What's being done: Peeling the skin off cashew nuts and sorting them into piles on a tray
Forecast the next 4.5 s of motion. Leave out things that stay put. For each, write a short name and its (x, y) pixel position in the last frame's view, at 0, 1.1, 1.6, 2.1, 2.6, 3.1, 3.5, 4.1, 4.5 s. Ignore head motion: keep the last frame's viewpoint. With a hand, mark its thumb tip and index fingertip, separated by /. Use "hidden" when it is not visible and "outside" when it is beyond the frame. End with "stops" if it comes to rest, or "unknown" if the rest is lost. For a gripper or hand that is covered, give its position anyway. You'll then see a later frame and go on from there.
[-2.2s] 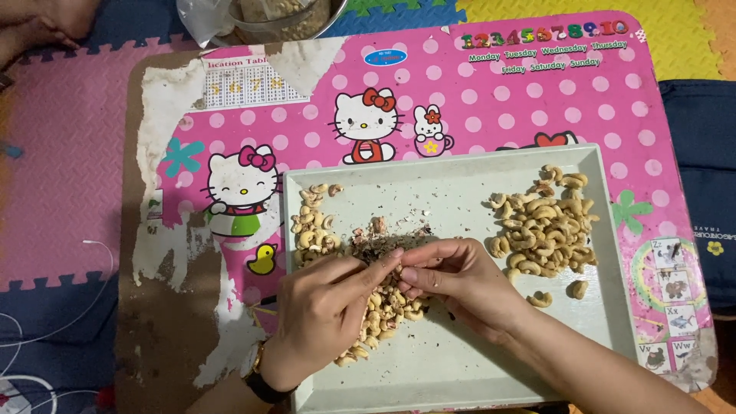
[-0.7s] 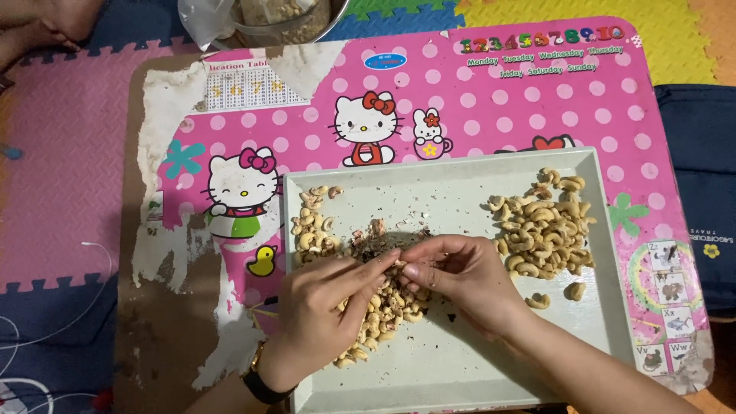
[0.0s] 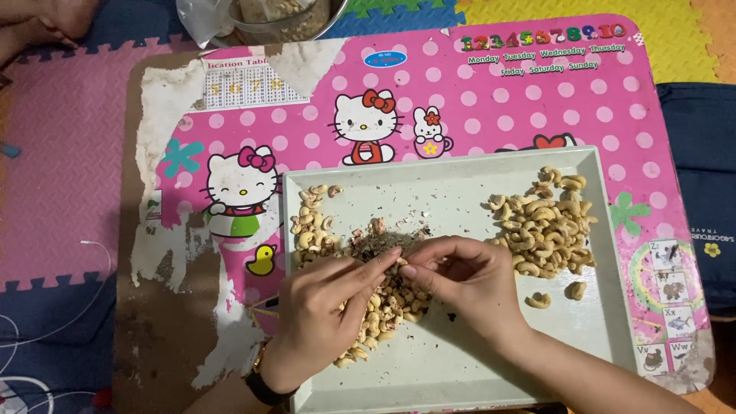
left hand: (374, 277)/(396, 249) (378, 284)/(397, 253) (377, 283)/(394, 248) (374, 282)/(395, 250) (363, 274)/(395, 255) (371, 284)/(394, 251) (374, 285)/(392, 252) (372, 286)/(394, 253) (364, 271)/(380, 245)
right hand: (412, 275)/(415, 266) (412, 269)/(405, 254) (410, 274)/(407, 254) (408, 279)/(407, 264) (410, 278)/(407, 269) (410, 276)/(403, 265) (410, 273)/(405, 263) (412, 274)/(407, 265) (401, 291)/(393, 267)

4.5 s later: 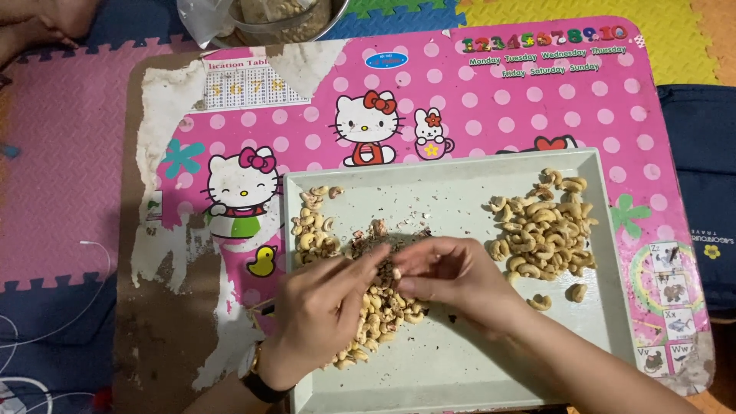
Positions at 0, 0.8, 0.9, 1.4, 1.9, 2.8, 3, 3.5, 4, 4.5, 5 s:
thin black peeling knife: (322, 287) (331, 269) (303, 264) (272, 256) (284, 256) (303, 230) (313, 244) (345, 290) (345, 275) (369, 240) (346, 287)
cashew nut: (397, 274) (406, 265) (407, 263) hidden hidden hidden hidden hidden hidden hidden hidden
cashew nut: hidden hidden hidden hidden hidden (470, 207) (433, 242) (409, 270) (412, 266) (457, 231) (413, 265)
left hand: (366, 271)/(383, 246) (349, 260)/(350, 263) (336, 251)/(328, 246) (319, 235)/(318, 221) (326, 239)/(316, 230) (365, 221)/(373, 213) (366, 245)/(378, 225) (388, 282)/(406, 247) (385, 271)/(414, 246) (433, 235)/(452, 228) (394, 279)/(414, 247)
right hand: (404, 292)/(395, 268) (410, 277)/(398, 261) (416, 275)/(402, 260) (546, 263)/(540, 238) (428, 293)/(414, 280) (484, 220)/(464, 207) (441, 258)/(431, 247) (421, 287)/(407, 268) (421, 272)/(410, 266) (463, 241)/(458, 225) (420, 286)/(411, 268)

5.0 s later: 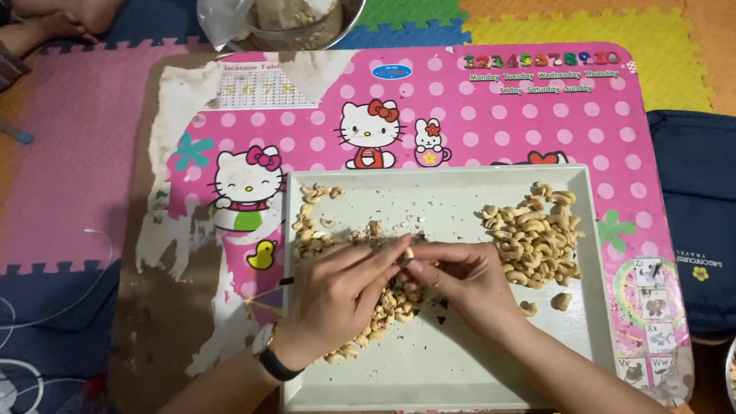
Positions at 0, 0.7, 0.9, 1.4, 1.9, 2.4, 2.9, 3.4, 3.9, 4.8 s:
right hand: (413, 273)/(405, 256) (412, 271)/(406, 253) (413, 275)/(408, 256) (418, 266)/(407, 249) (426, 256)/(407, 245) stops

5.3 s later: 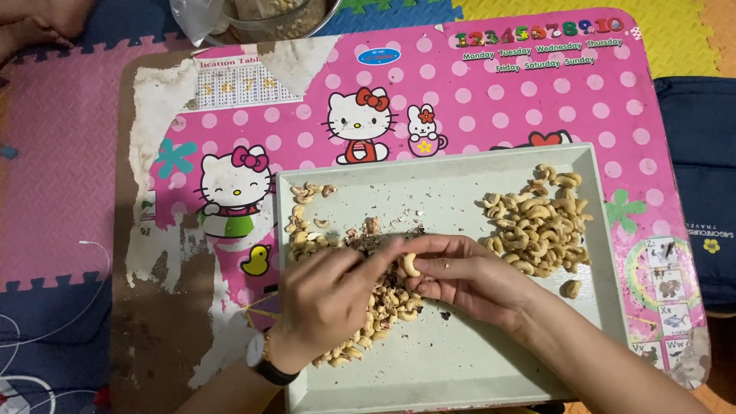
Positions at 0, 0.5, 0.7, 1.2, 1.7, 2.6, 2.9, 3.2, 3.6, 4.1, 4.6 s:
thin black peeling knife: (331, 274) (276, 222) (258, 228) (285, 237) (357, 285) (350, 293) (342, 280) stops
cashew nut: hidden hidden hidden (327, 211) (393, 262) (397, 274) (404, 258) (408, 264) stops
left hand: (373, 257)/(395, 241) (303, 202)/(299, 192) (295, 202)/(294, 189) (326, 218)/(326, 201) (393, 281)/(385, 256) (385, 289)/(389, 276) (376, 272)/(388, 240) (385, 287)/(401, 234) (384, 285)/(400, 232) (389, 279)/(400, 235) (381, 275)/(404, 235)
right hand: (421, 269)/(399, 252) (485, 239)/(470, 210) (527, 237)/(507, 213) (452, 265)/(434, 248) (405, 267)/(393, 254) (402, 286)/(396, 272) (416, 261)/(401, 242) (421, 263)/(408, 255) (422, 263)/(411, 255) stops

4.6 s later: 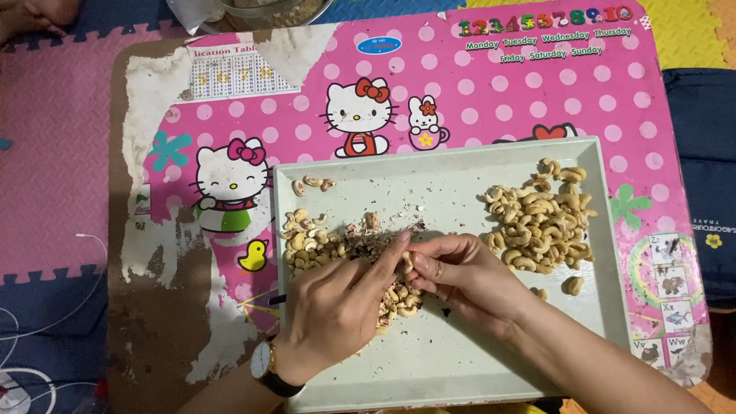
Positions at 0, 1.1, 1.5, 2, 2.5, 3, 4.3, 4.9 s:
right hand: (421, 261)/(411, 255) (415, 272)/(408, 262) (417, 270)/(411, 262) (419, 272)/(415, 266) (408, 276)/(410, 268) (410, 276)/(413, 269) (424, 262)/(412, 237) (423, 264)/(420, 253)

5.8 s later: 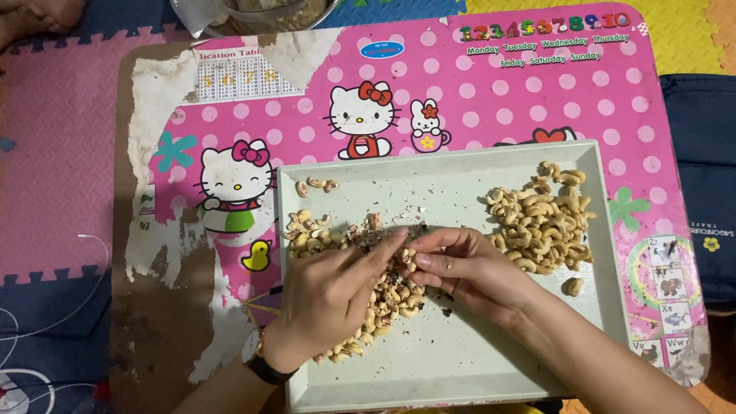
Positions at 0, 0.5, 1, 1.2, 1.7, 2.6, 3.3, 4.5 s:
right hand: (424, 263)/(417, 250) (424, 264)/(410, 244) (423, 261)/(411, 246) (423, 264)/(417, 253) (425, 252)/(409, 236) (413, 266)/(402, 241) (413, 266)/(408, 254) (417, 260)/(403, 244)

